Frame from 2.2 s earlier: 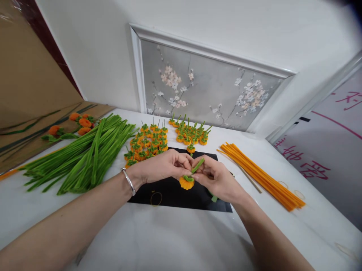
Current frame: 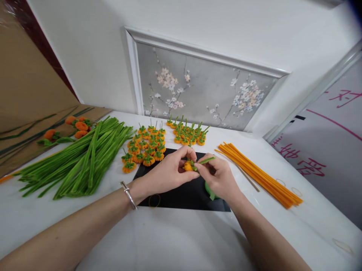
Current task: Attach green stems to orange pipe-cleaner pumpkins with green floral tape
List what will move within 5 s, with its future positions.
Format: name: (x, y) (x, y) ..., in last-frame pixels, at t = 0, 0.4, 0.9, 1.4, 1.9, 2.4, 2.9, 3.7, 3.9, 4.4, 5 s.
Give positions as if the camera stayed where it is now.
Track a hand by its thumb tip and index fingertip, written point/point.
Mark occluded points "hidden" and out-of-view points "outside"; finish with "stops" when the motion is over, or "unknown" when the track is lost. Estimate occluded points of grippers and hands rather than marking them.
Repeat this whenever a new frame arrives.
orange pipe-cleaner pumpkin sprig with green stem: (191, 166) (188, 166) (188, 166) (189, 169) (187, 175) (185, 173) (188, 182) (185, 167) (184, 166) (183, 177) (180, 176)
green floral tape roll: (211, 190) (211, 196) (211, 196) (214, 189) (214, 189) (213, 189) (214, 189) (206, 186) (204, 185) (200, 184) (204, 185)
left hand: (199, 174)/(196, 162) (201, 173)/(195, 166) (201, 175)/(195, 170) (196, 167)/(190, 167) (195, 176)/(191, 173) (193, 175)/(189, 176) (193, 183)/(196, 183) (196, 175)/(194, 166) (189, 171)/(190, 169) (196, 178)/(186, 178) (187, 175)/(179, 179)
right hand: (196, 165)/(196, 169) (197, 165)/(195, 170) (194, 166)/(199, 168) (197, 168)/(197, 166) (198, 170)/(199, 173) (198, 171)/(194, 162) (193, 175)/(190, 158) (194, 166)/(193, 172) (193, 165)/(194, 172) (189, 170)/(193, 174) (192, 176)/(190, 175)

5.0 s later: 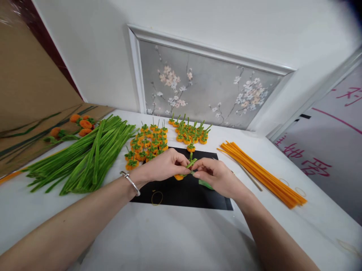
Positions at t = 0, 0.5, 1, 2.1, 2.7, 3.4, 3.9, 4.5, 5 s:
orange pipe-cleaner pumpkin sprig with green stem: (182, 174) (185, 174) (180, 180) (191, 165) (183, 172) (187, 165) (189, 175) (188, 177) (189, 178)
green floral tape roll: (206, 183) (207, 182) (195, 183) (191, 182) (197, 183) (204, 182) stops
left hand: (190, 173)/(181, 177) (195, 171)/(184, 174) (191, 178)/(184, 181) (182, 168)/(187, 175) (189, 165)/(183, 174) (196, 175)/(195, 171) (196, 171)/(197, 175) (197, 176)/(197, 166) (198, 175)/(194, 167)
right hand: (194, 174)/(193, 172) (199, 165)/(197, 171) (196, 170)/(190, 174) (193, 167)/(198, 177) (190, 171)/(194, 157) (193, 165)/(194, 166) (196, 166)/(197, 171) (192, 168)/(198, 175) (196, 168)/(196, 172)

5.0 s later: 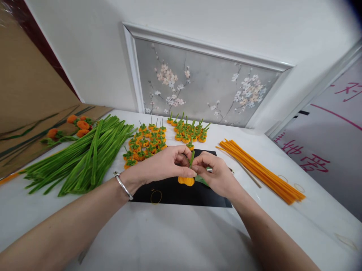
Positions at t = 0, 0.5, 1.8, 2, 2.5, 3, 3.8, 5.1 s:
orange pipe-cleaner pumpkin sprig with green stem: (187, 177) (184, 177) (183, 172) (184, 171) (183, 173) (184, 174) (190, 168) (189, 171)
green floral tape roll: (203, 180) (204, 179) (205, 179) (206, 178) (201, 176) (203, 177) (210, 178) (209, 179)
left hand: (196, 173)/(192, 166) (194, 172)/(191, 168) (193, 166)/(191, 172) (194, 164)/(191, 169) (193, 169)/(190, 174) (193, 169)/(199, 155) (199, 169)/(200, 147) (198, 162)/(198, 158)
right hand: (194, 167)/(194, 171) (194, 167)/(194, 162) (195, 164)/(188, 155) (196, 163)/(190, 152) (195, 163)/(194, 169) (191, 166)/(192, 160) (196, 162)/(198, 164) (198, 162)/(201, 171)

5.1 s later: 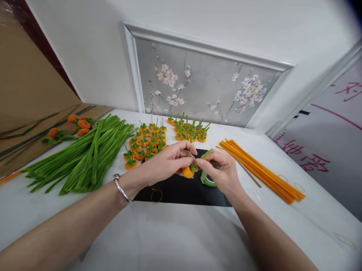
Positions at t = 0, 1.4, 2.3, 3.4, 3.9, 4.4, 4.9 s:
orange pipe-cleaner pumpkin sprig with green stem: (189, 170) (186, 175) (188, 164) (182, 178) (182, 175) (182, 172) (181, 172)
left hand: (198, 161)/(198, 157) (198, 170)/(197, 155) (198, 164)/(197, 167) (197, 173)/(194, 166) (195, 171)/(191, 164) (193, 165)/(192, 166) (194, 163)/(197, 152)
right hand: (198, 161)/(202, 170) (194, 165)/(196, 171) (198, 160)/(199, 165) (193, 167)/(194, 173) (194, 165)/(194, 169) (196, 163)/(194, 159) (198, 161)/(192, 159)

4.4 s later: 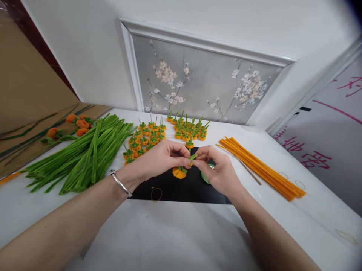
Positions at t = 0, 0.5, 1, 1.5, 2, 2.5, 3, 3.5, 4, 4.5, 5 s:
orange pipe-cleaner pumpkin sprig with green stem: (181, 171) (180, 170) (179, 173) (181, 174) (180, 169) (180, 176) (174, 185) (173, 180) (176, 178) (180, 177) (181, 174)
green floral tape roll: (208, 173) (207, 176) (206, 174) (209, 176) (208, 176) (203, 176) (196, 176) (198, 175) (198, 175) (208, 178) (208, 175)
left hand: (192, 163)/(191, 164) (193, 161)/(196, 150) (190, 162)/(188, 166) (197, 162)/(195, 157) (199, 166)/(195, 157) (193, 169)/(194, 158) (190, 180)/(193, 167) (192, 173)/(193, 162) (192, 167)/(190, 169) (191, 168)/(191, 174) (193, 164)/(190, 173)
right hand: (195, 161)/(193, 157) (197, 159)/(191, 157) (196, 158)/(195, 163) (196, 164)/(195, 156) (199, 158)/(194, 164) (194, 162)/(190, 168) (189, 170)/(187, 168) (192, 164)/(187, 169) (193, 161)/(192, 169) (193, 162)/(195, 170) (193, 164)/(194, 168)

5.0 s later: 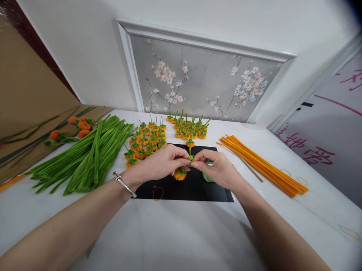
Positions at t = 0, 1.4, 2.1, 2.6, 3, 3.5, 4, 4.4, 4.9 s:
orange pipe-cleaner pumpkin sprig with green stem: (181, 173) (176, 170) (182, 174) (180, 170) (181, 170) (182, 174) (178, 176) (186, 181) (188, 179)
left hand: (193, 163)/(191, 171) (192, 157)/(194, 159) (196, 163)/(191, 160) (196, 160)/(194, 160) (194, 160)/(196, 163) (198, 162)/(192, 162) (198, 161)/(196, 161) (196, 152)/(195, 157) (199, 165)/(195, 154)
right hand: (193, 163)/(194, 166) (197, 159)/(194, 162) (200, 157)/(194, 158) (199, 158)/(198, 161) (198, 160)/(197, 164) (199, 159)/(200, 163) (199, 160)/(199, 164) (199, 159)/(199, 165) (200, 158)/(192, 155)

